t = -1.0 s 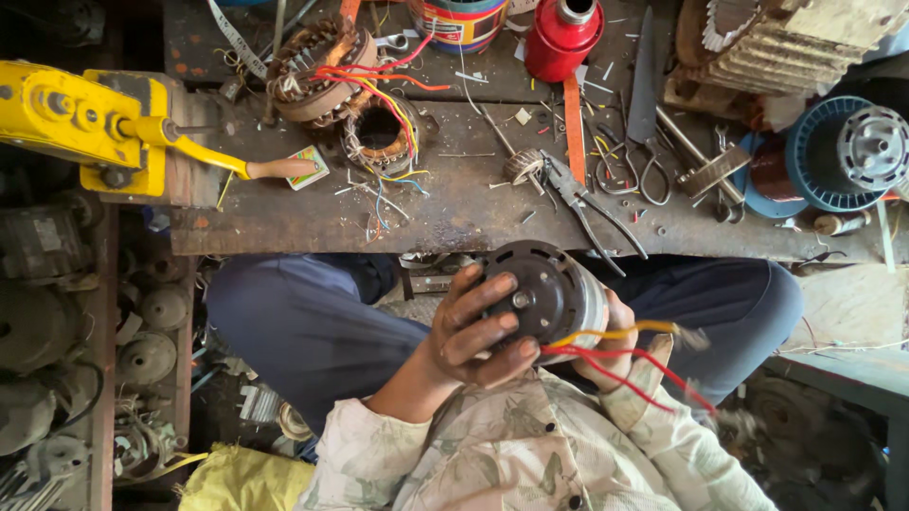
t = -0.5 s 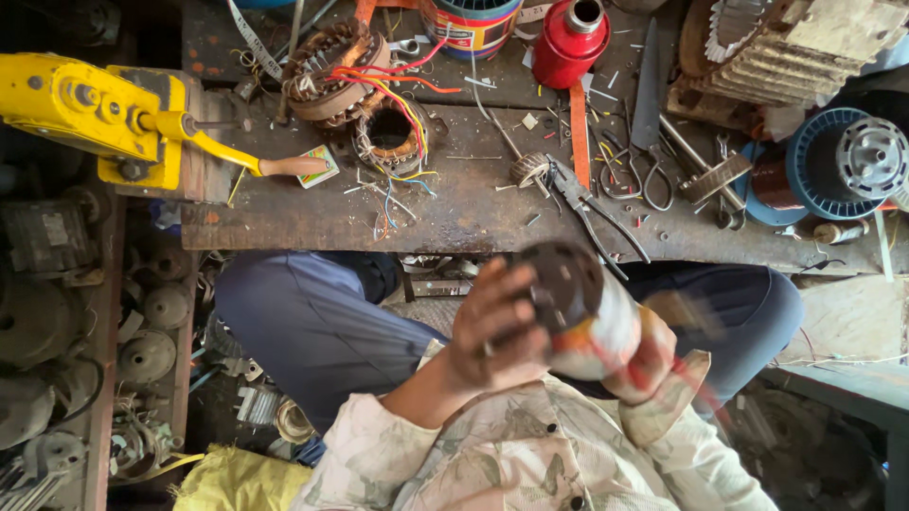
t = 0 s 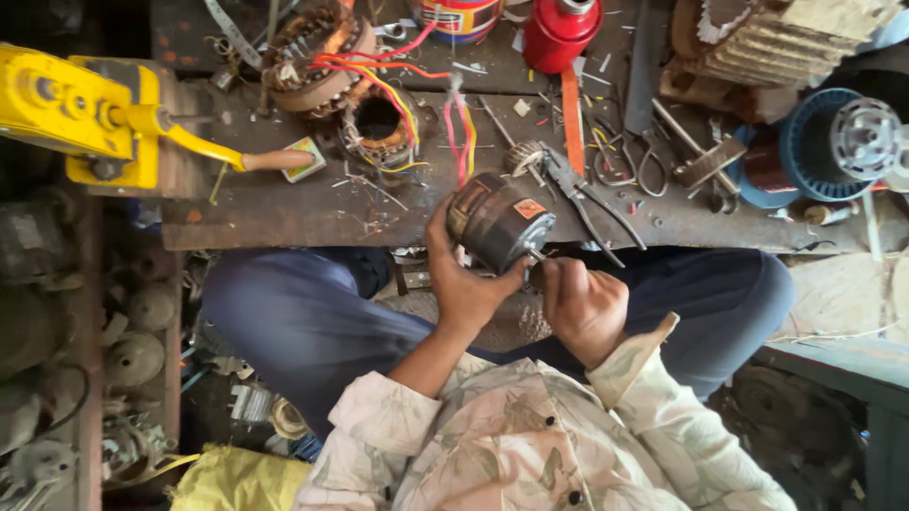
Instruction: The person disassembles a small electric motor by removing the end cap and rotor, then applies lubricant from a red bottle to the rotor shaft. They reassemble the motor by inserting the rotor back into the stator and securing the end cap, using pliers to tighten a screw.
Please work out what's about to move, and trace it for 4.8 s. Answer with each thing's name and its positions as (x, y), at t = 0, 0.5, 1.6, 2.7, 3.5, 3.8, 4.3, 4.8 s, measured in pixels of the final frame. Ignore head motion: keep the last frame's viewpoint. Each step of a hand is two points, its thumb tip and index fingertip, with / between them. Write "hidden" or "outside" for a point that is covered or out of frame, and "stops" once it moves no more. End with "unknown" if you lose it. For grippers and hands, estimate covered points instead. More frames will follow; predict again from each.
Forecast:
small motor stator with copper windings and lead wires: (477, 210) (468, 195) hidden (479, 195) (463, 194) stops
round metal motor end cap with shaft: (516, 233) (496, 208) (473, 199) (577, 140) hidden hidden (629, 162) (629, 162)
red bottle with metal neck: (561, 33) (561, 33) (561, 33) (561, 33) (563, 6) (507, 31) (500, 44) (500, 44)
left hand: (527, 260)/(451, 200) (482, 224)/(438, 180) (493, 222)/(419, 150) (500, 263)/(416, 129) (498, 244)/(419, 148) (501, 242)/(427, 151) stops
right hand: (547, 261)/(553, 267) (507, 208)/(519, 226) (447, 239)/(490, 139) (532, 197)/(610, 86) (538, 44)/outside (486, 60)/outside outside (575, 3)/outside

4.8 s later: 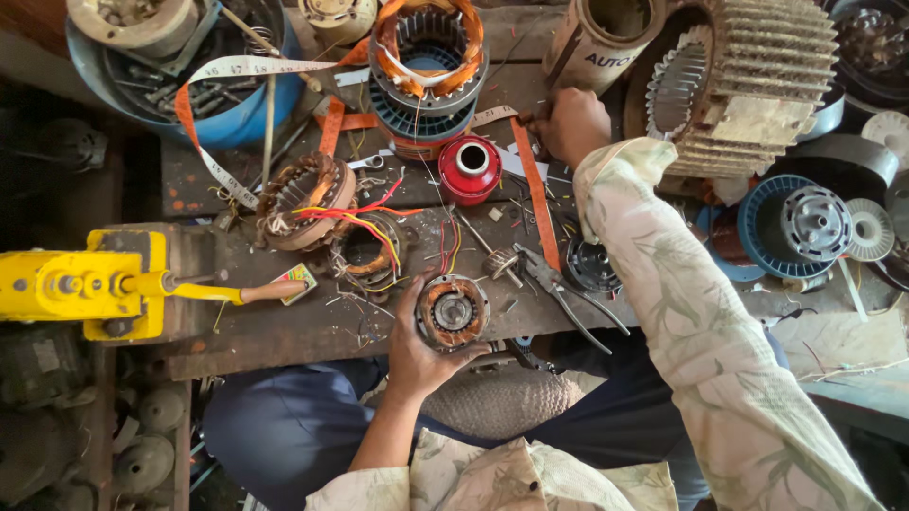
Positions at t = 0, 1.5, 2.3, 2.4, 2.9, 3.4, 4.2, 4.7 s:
small motor stator with copper windings and lead wires: (452, 311) (449, 324) (454, 362) (454, 362) (436, 362) (432, 338) (434, 337) (442, 333)
left hand: (487, 352)/(414, 281) (490, 361)/(417, 283) (535, 455)/(536, 442) (523, 457)/(527, 443) (437, 354)/(423, 328) (455, 332)/(443, 312) (444, 342)/(428, 304) (484, 351)/(415, 296)
right hand: (533, 124)/(548, 118) (609, 201)/(613, 199) (548, 452)/(555, 444) (543, 455)/(541, 444) (474, 357)/(468, 334) (460, 345)/(455, 321) (468, 349)/(465, 311) (565, 292)/(618, 230)

